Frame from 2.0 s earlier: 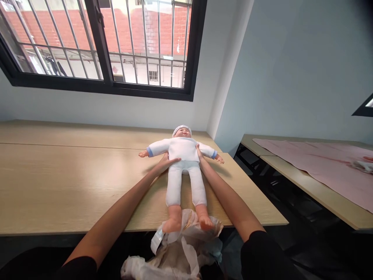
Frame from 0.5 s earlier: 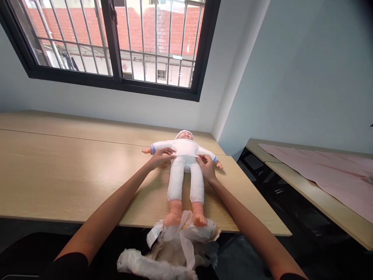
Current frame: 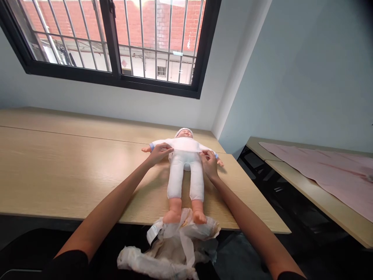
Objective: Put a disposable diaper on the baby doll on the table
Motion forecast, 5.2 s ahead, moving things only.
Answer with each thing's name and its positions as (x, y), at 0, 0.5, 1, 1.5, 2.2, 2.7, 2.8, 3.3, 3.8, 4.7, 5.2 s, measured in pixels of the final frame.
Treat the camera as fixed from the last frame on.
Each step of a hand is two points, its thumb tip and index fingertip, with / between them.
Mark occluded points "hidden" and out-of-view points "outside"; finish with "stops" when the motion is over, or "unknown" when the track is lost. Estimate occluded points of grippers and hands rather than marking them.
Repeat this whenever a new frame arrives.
left hand: (175, 149)/(172, 153) (173, 153)/(172, 155) (174, 153)/(171, 158) (182, 157)/(181, 153) (179, 151)/(178, 156) (183, 157)/(183, 155) (183, 157)/(183, 155) (180, 157)/(181, 155) (180, 155)/(181, 157) (179, 152)/(178, 155) (181, 156)/(180, 157)
right hand: (202, 153)/(200, 153) (200, 154)/(199, 157) (199, 156)/(199, 159) (193, 159)/(192, 154) (193, 156)/(193, 158) (189, 159)/(187, 155) (188, 157)/(187, 156) (189, 157)/(188, 157) (190, 157)/(189, 156) (192, 156)/(191, 157) (192, 159)/(191, 155)

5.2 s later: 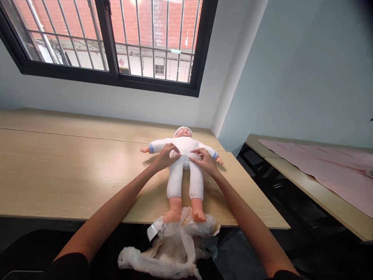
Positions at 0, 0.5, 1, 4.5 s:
left hand: (180, 155)/(179, 155) (177, 150)/(175, 153) (178, 153)/(176, 155) (170, 152)/(193, 160)

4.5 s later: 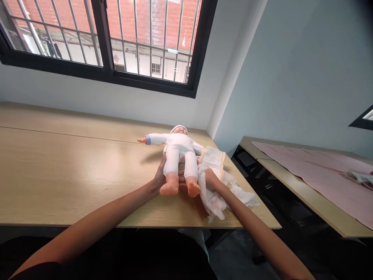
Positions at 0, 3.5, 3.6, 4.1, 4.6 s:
left hand: (168, 154)/(190, 162) (169, 153)/(171, 158) (161, 150)/(159, 155) (161, 159)/(162, 156) (160, 159)/(160, 157)

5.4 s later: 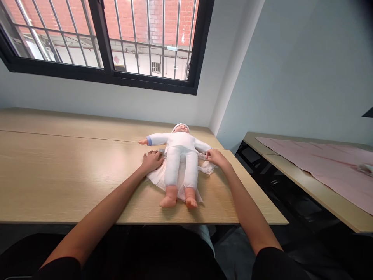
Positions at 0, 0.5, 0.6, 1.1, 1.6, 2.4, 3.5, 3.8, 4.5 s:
left hand: (164, 158)/(164, 155) (164, 158)/(165, 156) (164, 158)/(165, 156) (164, 158)/(164, 156) (186, 144)/(187, 146) (207, 152)/(203, 157) (209, 165)/(204, 166) (209, 167)/(203, 170) (207, 159)/(203, 161)
right hand: (209, 159)/(206, 159) (209, 163)/(203, 157) (209, 163)/(203, 157) (208, 163)/(201, 152) (208, 153)/(205, 145) (217, 143)/(218, 142) (207, 147)/(208, 149) (208, 149)/(209, 150) (213, 150)/(214, 151)

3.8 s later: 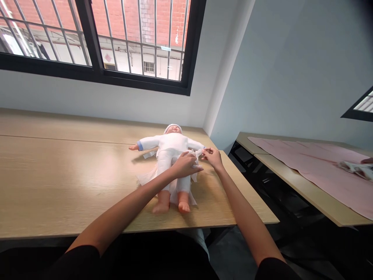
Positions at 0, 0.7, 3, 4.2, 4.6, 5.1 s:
white disposable diaper: (174, 181) (174, 183) (176, 170) (170, 175) (174, 172) (179, 167)
left hand: (202, 169)/(197, 172) (200, 161)/(197, 163) (178, 184)/(171, 188) (152, 177)/(164, 177) (156, 175)/(167, 173) unknown
right hand: (202, 150)/(203, 151) (206, 151)/(207, 152) (181, 173)/(178, 174) (184, 179)/(177, 180) (186, 177)/(184, 176) (190, 171)/(184, 171)

